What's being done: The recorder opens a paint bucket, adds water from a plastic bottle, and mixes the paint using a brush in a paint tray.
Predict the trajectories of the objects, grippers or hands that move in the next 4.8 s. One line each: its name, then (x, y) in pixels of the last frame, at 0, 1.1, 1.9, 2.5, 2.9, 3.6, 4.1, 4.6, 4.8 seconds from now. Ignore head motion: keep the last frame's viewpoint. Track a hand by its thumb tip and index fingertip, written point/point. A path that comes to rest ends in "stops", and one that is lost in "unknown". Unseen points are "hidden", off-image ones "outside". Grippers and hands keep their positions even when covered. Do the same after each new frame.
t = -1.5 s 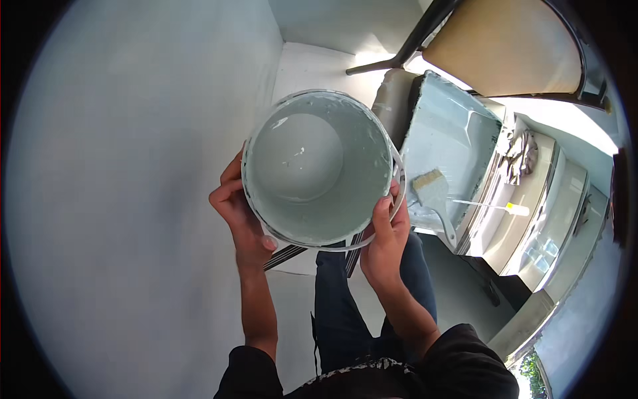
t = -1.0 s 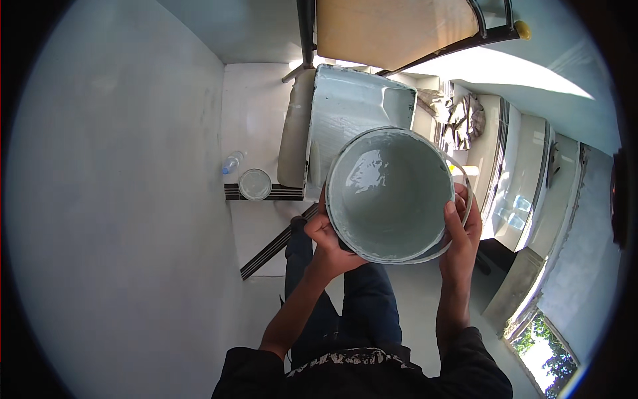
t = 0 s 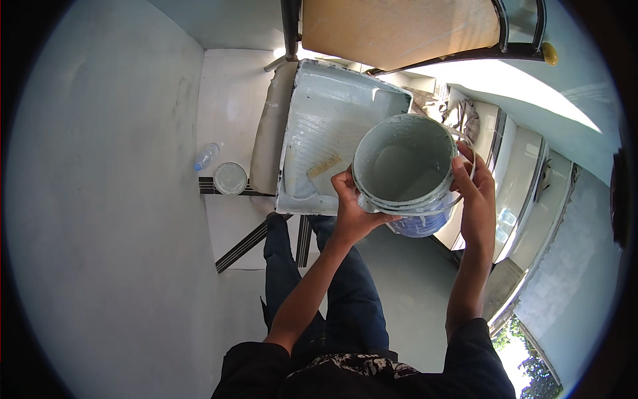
blue-labelled paint bucket: (409, 175) (394, 153) (391, 145) (394, 143) (396, 144) (400, 143) (412, 143) (425, 153) (425, 162)
left hand: (399, 218)/(354, 171) (385, 182)/(343, 151) (387, 173)/(344, 147) (397, 173)/(354, 145) (399, 173)/(355, 145) (404, 178)/(358, 142) (417, 194)/(361, 138) (429, 212)/(382, 156) (430, 221)/(394, 174)
right hand: (454, 158)/(455, 148) (429, 106)/(431, 113) (424, 88)/(424, 100) (433, 83)/(428, 98) (437, 81)/(430, 100) (449, 94)/(441, 108) (483, 131)/(474, 121) (502, 170)/(492, 144) (502, 184)/(497, 156)

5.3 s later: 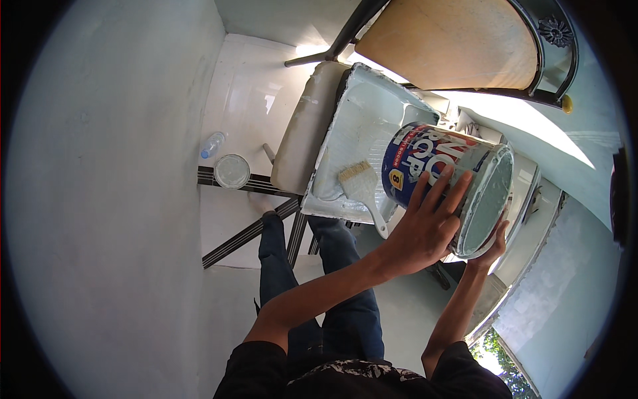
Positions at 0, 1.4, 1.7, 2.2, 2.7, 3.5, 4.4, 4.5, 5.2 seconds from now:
blue-labelled paint bucket: (447, 185) (456, 259) (477, 270) (537, 209) (500, 183) (474, 191) (474, 193) (477, 193) (462, 187)
left hand: (454, 239)/(448, 227) (404, 312)/(391, 265) (415, 311)/(404, 265) (521, 220)/(515, 184) (488, 173)/(482, 162) (467, 188)/(462, 178) (476, 186)/(469, 183) (484, 185)/(477, 177) (412, 170)/(398, 152)
right hand: (506, 222)/(498, 199) (451, 273)/(462, 236) (458, 287)/(468, 251) (521, 231)/(524, 214) (491, 201)/(494, 196) (462, 209)/(464, 205) (462, 216)/(456, 213) (461, 215)/(455, 212) (460, 208)/(449, 204)

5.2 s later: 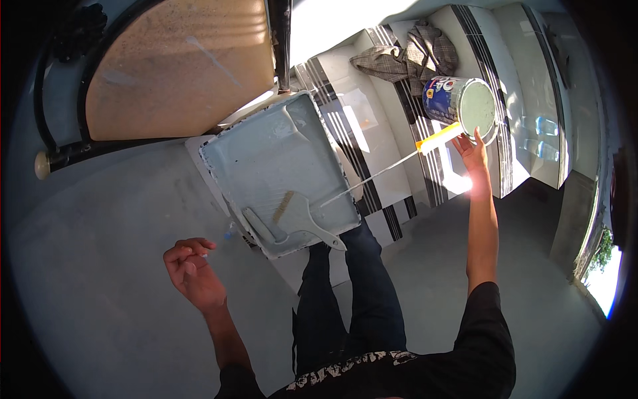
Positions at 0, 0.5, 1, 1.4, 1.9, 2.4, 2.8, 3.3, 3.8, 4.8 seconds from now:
round paint bucket lid: (264, 226) (264, 226) (264, 226) (262, 226) (225, 283) (238, 342) (425, 368) (523, 177) (489, 111) (481, 108)
left hand: (187, 265)/(188, 251) (255, 270)/(259, 270) (280, 232)/(285, 233) (278, 234)/(281, 235) (268, 284)/(265, 287) (290, 351)/(286, 351) (370, 309)/(363, 297) (479, 160)/(473, 151) (459, 98)/(451, 85) (459, 88)/(449, 80)
right hand: (477, 128)/(467, 130) (477, 180)/(481, 184) (445, 212)/(455, 204) (452, 209)/(460, 199) (413, 260)/(419, 242) (334, 306)/(327, 289) (432, 271)/(440, 245) (495, 199)/(496, 191) (482, 131)/(486, 134) (488, 125)/(480, 127)

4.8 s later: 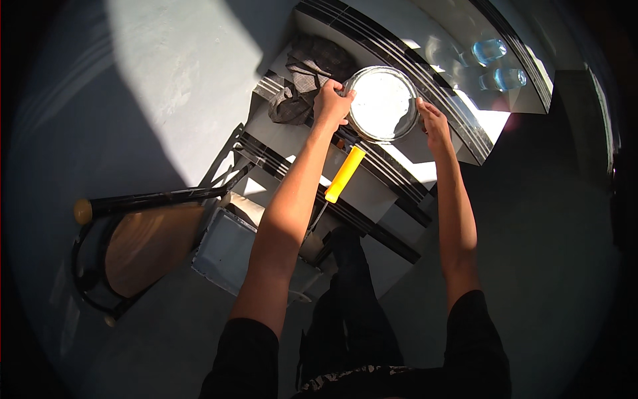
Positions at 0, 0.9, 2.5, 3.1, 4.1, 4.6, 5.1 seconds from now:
blue-labelled paint bucket: (377, 106) (377, 106) (377, 106) (375, 110) (373, 86) (331, 72) (333, 82)
round paint bucket lid: (381, 103) (383, 105) (381, 106) (382, 108) (384, 77) (335, 66) (335, 79)
grey checked cloth: (307, 78) (307, 78) (307, 78) (307, 78) (307, 78) (307, 78) (306, 105)
left hand: (354, 92)/(342, 90) (369, 75)/(356, 78) (363, 78)/(352, 80) (361, 85)/(350, 88) (339, 63)/(340, 76) (281, 57)/(291, 62) (289, 73)/(290, 74)
right hand: (418, 99)/(416, 104) (419, 100)/(419, 102) (416, 96)/(416, 102) (423, 101)/(419, 107) (430, 64)/(425, 67) (365, 52)/(369, 57) (358, 56)/(367, 64)

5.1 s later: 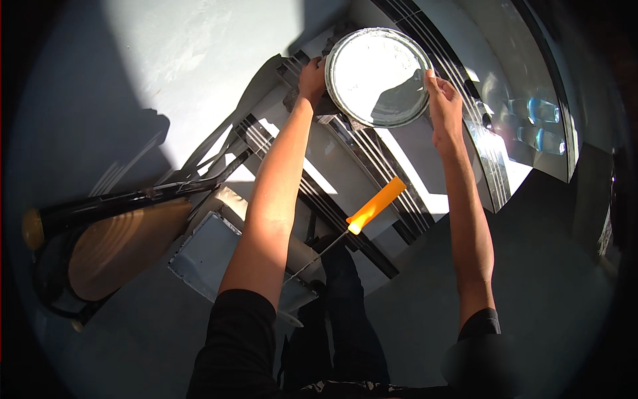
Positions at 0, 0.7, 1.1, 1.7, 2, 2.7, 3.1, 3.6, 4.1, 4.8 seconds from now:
blue-labelled paint bucket: (377, 82) (385, 87) (398, 74) (532, 86) hidden hidden outside (182, 300) (199, 265) (207, 241)
round paint bucket lid: (379, 78) (391, 84) (412, 70) (572, 90) hidden hidden outside (174, 328) (189, 283) (200, 256)
grey checked cloth: (321, 95) (327, 72) (331, 73) (382, 53) (588, 223) outside (160, 396) (152, 284) (173, 248) (185, 232)
left hand: (312, 53)/(311, 54) (336, 60)/(329, 70) (342, 43)/(331, 51) outside/(371, 22) unknown
right hand: (420, 62)/(419, 72) (444, 75)/(436, 84) (473, 62)/(460, 68) unknown

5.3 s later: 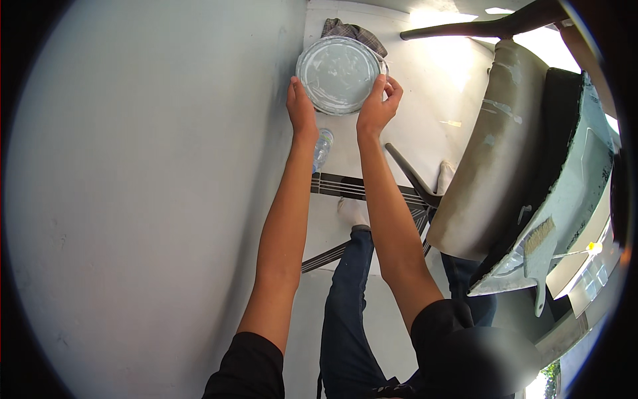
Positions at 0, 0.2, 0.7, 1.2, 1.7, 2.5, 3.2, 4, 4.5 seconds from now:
clear plastic water bottle: (322, 148) (322, 148) (322, 148) (318, 191) (355, 354) (511, 343) (567, 319) (580, 278) (590, 233)
blue bottle cap: (315, 167) (315, 167) (311, 189) (306, 215) outside hidden hidden hidden hidden
left hand: (295, 77)/(302, 77) (291, 77)/(295, 76) (326, 169)/(308, 157) (319, 207)/(304, 201) outside unknown
right hand: (382, 77)/(387, 80) (372, 81)/(385, 76) (345, 161)/(357, 143) (324, 198)/(321, 155) (357, 350)/(336, 327) (501, 364)/(549, 341) (551, 347)/(587, 322) (569, 301)/(599, 271) (580, 258)/(601, 235)

